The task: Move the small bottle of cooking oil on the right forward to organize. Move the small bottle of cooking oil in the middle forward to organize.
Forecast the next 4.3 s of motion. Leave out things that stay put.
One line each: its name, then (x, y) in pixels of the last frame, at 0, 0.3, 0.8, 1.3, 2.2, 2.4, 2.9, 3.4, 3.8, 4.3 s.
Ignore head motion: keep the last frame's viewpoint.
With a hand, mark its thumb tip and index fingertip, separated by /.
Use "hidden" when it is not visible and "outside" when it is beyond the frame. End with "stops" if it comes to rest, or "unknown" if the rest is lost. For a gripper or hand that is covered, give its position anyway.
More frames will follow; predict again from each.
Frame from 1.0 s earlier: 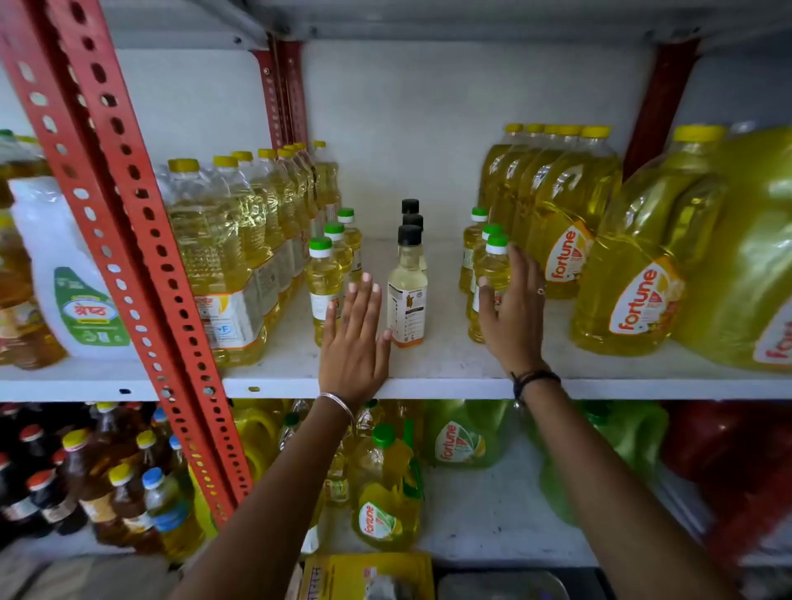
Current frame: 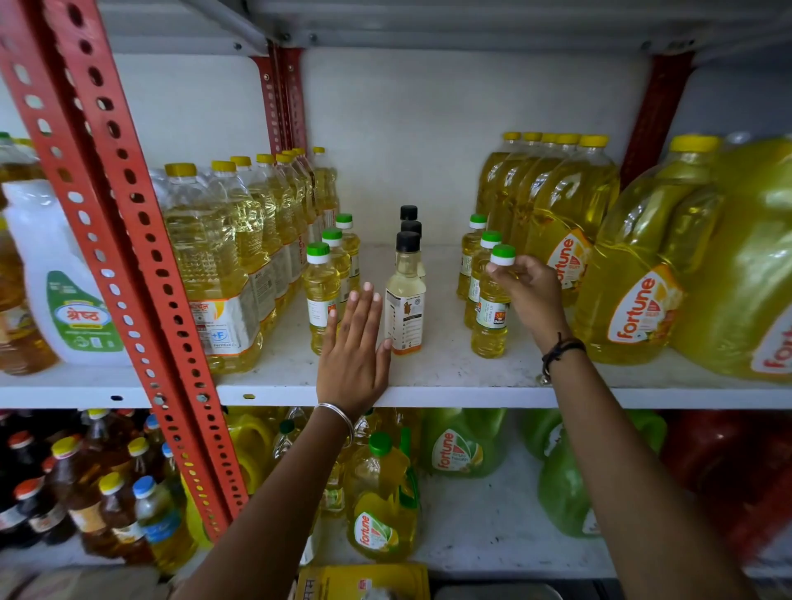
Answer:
small green-capped oil bottle: (493, 304) (491, 304) (498, 319) (507, 327) (510, 320) stops
left hand: (386, 336)/(372, 292) (386, 336)/(371, 293) (386, 336)/(372, 293) (386, 334)/(372, 294) (343, 335)/(326, 290) stops
right hand: (486, 266)/(494, 261) (486, 264)/(495, 261) (497, 275)/(501, 270) (506, 282)/(510, 276) (417, 264)/(432, 245) (405, 272)/(412, 256) (394, 270)/(418, 261) (402, 266)/(416, 257) (397, 270)/(417, 260) (408, 278)/(409, 265)

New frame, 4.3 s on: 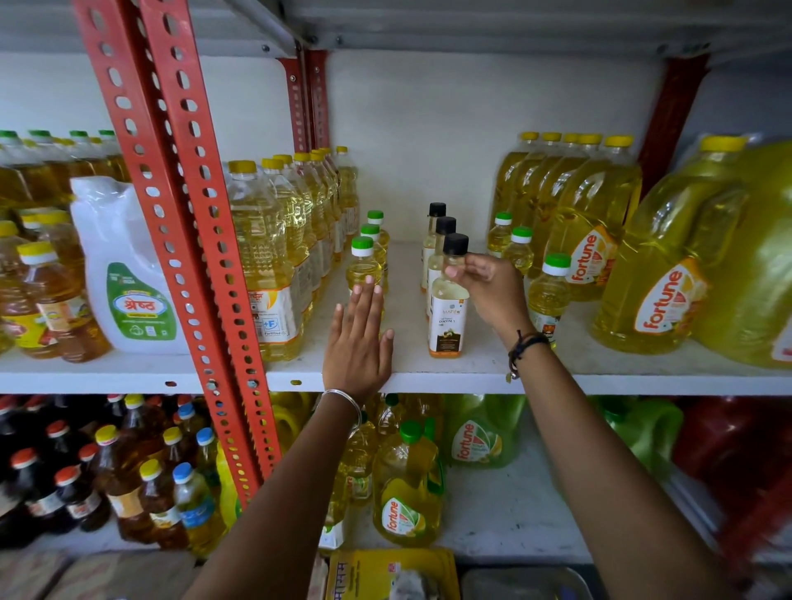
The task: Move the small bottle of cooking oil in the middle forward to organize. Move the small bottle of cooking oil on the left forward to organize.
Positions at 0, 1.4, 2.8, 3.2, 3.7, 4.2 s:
small green-capped oil bottle: (363, 273) (363, 273) (358, 297) (357, 296) (356, 310) (355, 313)
left hand: (388, 327)/(372, 285) (314, 309)/(296, 265) (301, 312)/(287, 267) stops
right hand: (449, 270)/(449, 259) (419, 279)/(429, 257) (338, 255)/(363, 256) (345, 254)/(358, 257) (345, 266)/(354, 264) (344, 268)/(355, 267)

